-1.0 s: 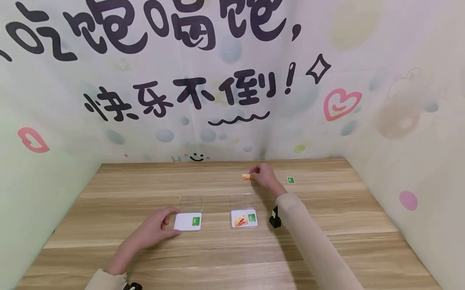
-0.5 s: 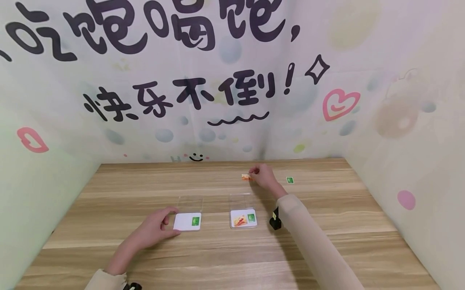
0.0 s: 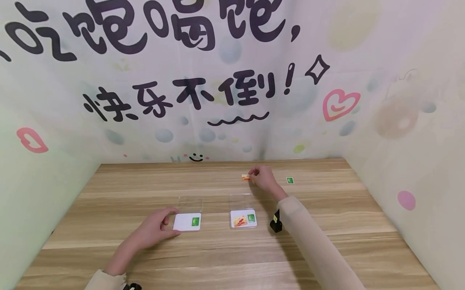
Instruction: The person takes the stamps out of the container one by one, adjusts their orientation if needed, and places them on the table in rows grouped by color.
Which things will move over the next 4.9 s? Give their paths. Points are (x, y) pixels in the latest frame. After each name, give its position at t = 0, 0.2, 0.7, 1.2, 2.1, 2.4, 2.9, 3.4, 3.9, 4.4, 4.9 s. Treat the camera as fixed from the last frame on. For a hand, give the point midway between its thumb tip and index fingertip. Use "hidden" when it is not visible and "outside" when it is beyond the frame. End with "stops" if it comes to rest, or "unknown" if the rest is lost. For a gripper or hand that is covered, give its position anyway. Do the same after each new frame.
right hand: (249, 175) (248, 176) (247, 177) (244, 179) (241, 182) (239, 183) (235, 186) (232, 188) (228, 192) (223, 196) (218, 201)

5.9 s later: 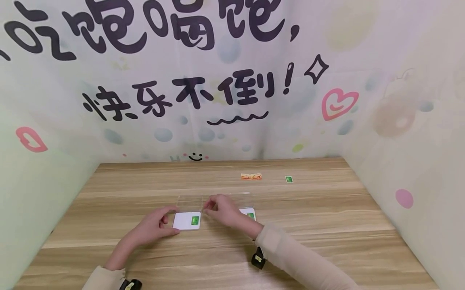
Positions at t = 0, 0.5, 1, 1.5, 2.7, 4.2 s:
right hand: (204, 211) (201, 213) (199, 215) stops

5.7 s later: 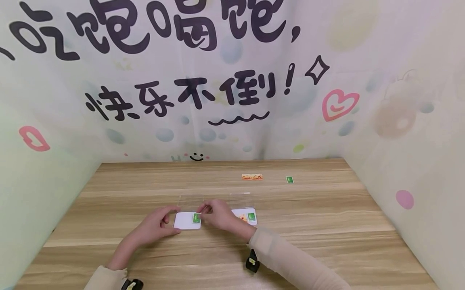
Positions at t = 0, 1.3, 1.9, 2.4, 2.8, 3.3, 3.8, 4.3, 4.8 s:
green stamp with white border: (197, 217) (201, 214) (204, 211) (206, 210) (207, 209) (210, 207) (212, 206) (214, 205) (216, 203)
right hand: (198, 215) (202, 209) (205, 208) (207, 206) (208, 205) (210, 204) (212, 202) (214, 200) (217, 199)

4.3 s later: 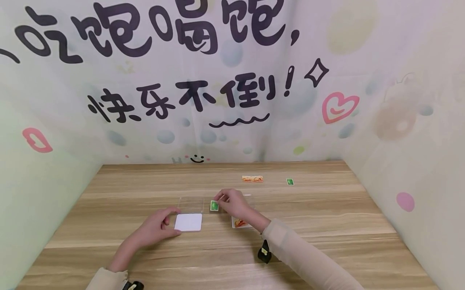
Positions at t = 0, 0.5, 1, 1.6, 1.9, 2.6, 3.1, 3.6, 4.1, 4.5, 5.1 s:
green stamp with white border: (214, 206) (217, 205) (219, 202) (224, 200) (225, 199) (227, 197) (230, 195) (232, 194) (235, 193) (237, 191) (240, 191)
right hand: (215, 202) (218, 200) (221, 199) (224, 196) (226, 196) (229, 193) (231, 192) (233, 191) (237, 189) (239, 188) (242, 187)

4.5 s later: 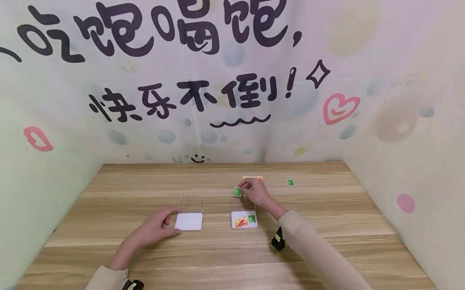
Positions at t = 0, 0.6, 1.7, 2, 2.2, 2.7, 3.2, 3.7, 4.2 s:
green stamp with white border: (238, 192) (240, 191) (246, 189) (248, 189) (249, 188) (251, 188) (252, 187) (254, 186) (256, 186)
right hand: (239, 188) (242, 187) (249, 186) (250, 185) (251, 185) (253, 184) (254, 184) (256, 184) (258, 183)

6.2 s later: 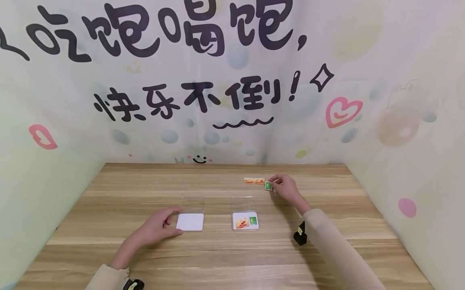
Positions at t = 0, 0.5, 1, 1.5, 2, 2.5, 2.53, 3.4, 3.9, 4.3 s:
green stamp with white border: (268, 186) (270, 185) (273, 185) (276, 184) (279, 184) (281, 182) (281, 182) (284, 183) stops
right hand: (270, 183) (272, 182) (275, 181) (278, 181) (280, 181) (283, 180) (283, 180) (286, 180) stops

